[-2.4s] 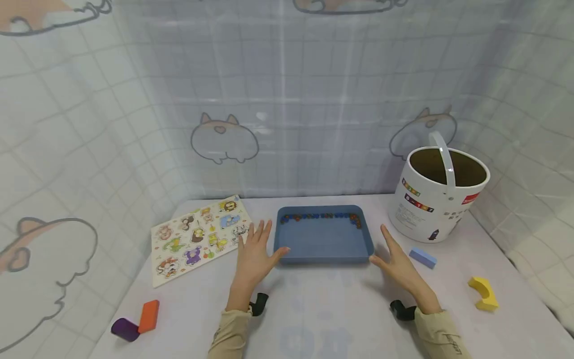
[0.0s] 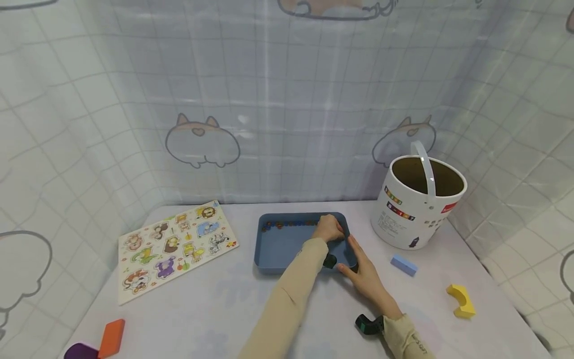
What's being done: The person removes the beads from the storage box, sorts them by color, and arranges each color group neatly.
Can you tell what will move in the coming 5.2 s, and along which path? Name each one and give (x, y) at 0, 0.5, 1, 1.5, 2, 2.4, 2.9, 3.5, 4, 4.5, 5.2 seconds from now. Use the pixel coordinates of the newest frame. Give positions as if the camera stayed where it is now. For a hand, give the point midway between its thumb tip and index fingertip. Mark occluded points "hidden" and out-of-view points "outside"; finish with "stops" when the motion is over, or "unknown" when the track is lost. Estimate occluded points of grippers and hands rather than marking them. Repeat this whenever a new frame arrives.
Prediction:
brown bead: hidden hidden hidden hidden hidden hidden hidden hidden (330, 221) (337, 257) (335, 295)
left hand: (338, 237) (334, 228) (340, 292) (338, 299) (327, 270) (319, 216) (320, 223) (325, 230) (323, 221) (331, 261) (330, 301)

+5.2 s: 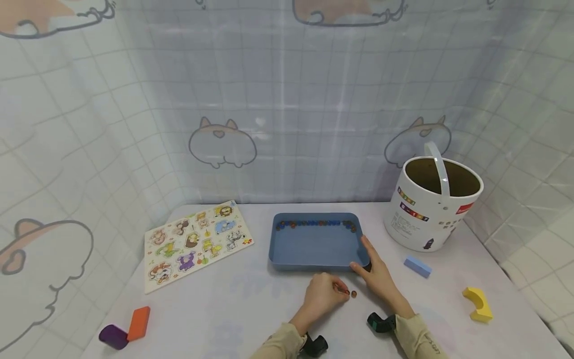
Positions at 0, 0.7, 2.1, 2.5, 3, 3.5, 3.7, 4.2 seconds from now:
brown bead: hidden hidden hidden (344, 225) (336, 262) (339, 291) stops
left hand: (342, 298) (343, 233) (348, 235) (339, 227) (331, 266) (333, 296) (334, 298) (334, 269)

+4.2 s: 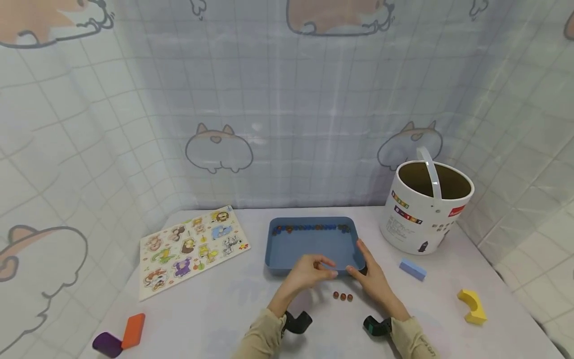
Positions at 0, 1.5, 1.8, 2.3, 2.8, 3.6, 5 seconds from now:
blue bead: hidden hidden (341, 221) (345, 269) (355, 316) (353, 321) (353, 321)
left hand: (329, 272) (340, 233) (334, 222) (339, 272) (349, 323) (337, 245) (342, 237)

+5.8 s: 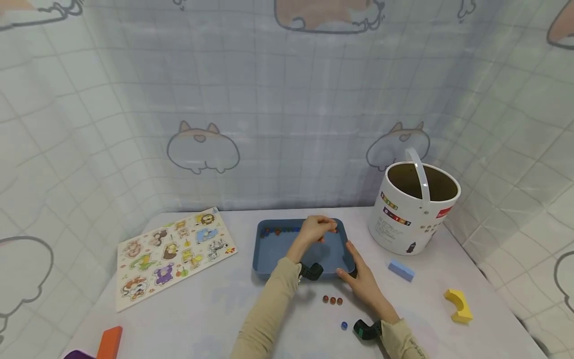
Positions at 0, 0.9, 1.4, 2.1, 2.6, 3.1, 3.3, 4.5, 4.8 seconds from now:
brown bead: (335, 226) (318, 284) (319, 299) stops
reddish-brown bead: hidden hidden hidden hidden hidden hidden hidden (332, 228) (329, 255)
left hand: (329, 226) (313, 288) (313, 303) (318, 228) (324, 230) (329, 234) (328, 232) (325, 231) (323, 257)

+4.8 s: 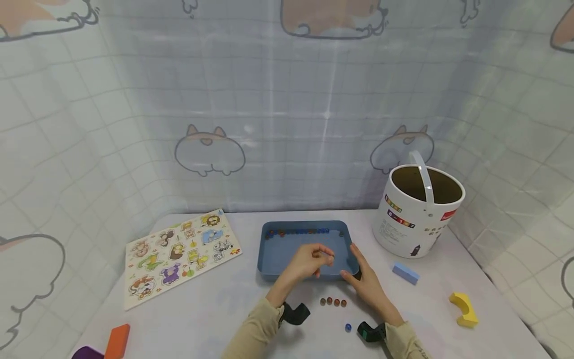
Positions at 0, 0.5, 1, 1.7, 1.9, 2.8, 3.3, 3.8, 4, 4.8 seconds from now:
reddish-brown bead: (333, 256) (314, 293) (316, 301) stops
brown bead: hidden hidden hidden hidden hidden hidden (330, 223) (318, 237) (315, 257) (306, 300)
left hand: (326, 259) (308, 298) (311, 305) (329, 234) (331, 235) (335, 246) (325, 225) (313, 241) (310, 261) (300, 305)

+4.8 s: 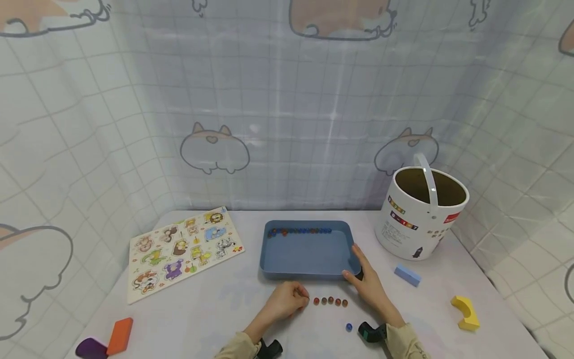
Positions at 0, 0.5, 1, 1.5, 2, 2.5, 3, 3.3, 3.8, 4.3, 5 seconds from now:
blue bead: hidden hidden hidden hidden hidden (342, 231) (338, 242) (335, 269) (342, 321) (341, 326) (341, 326)
left hand: (301, 304) (310, 269) (321, 227) (328, 237) (339, 241) (335, 232) (332, 244) (331, 274) (335, 325) (340, 316) (317, 227)

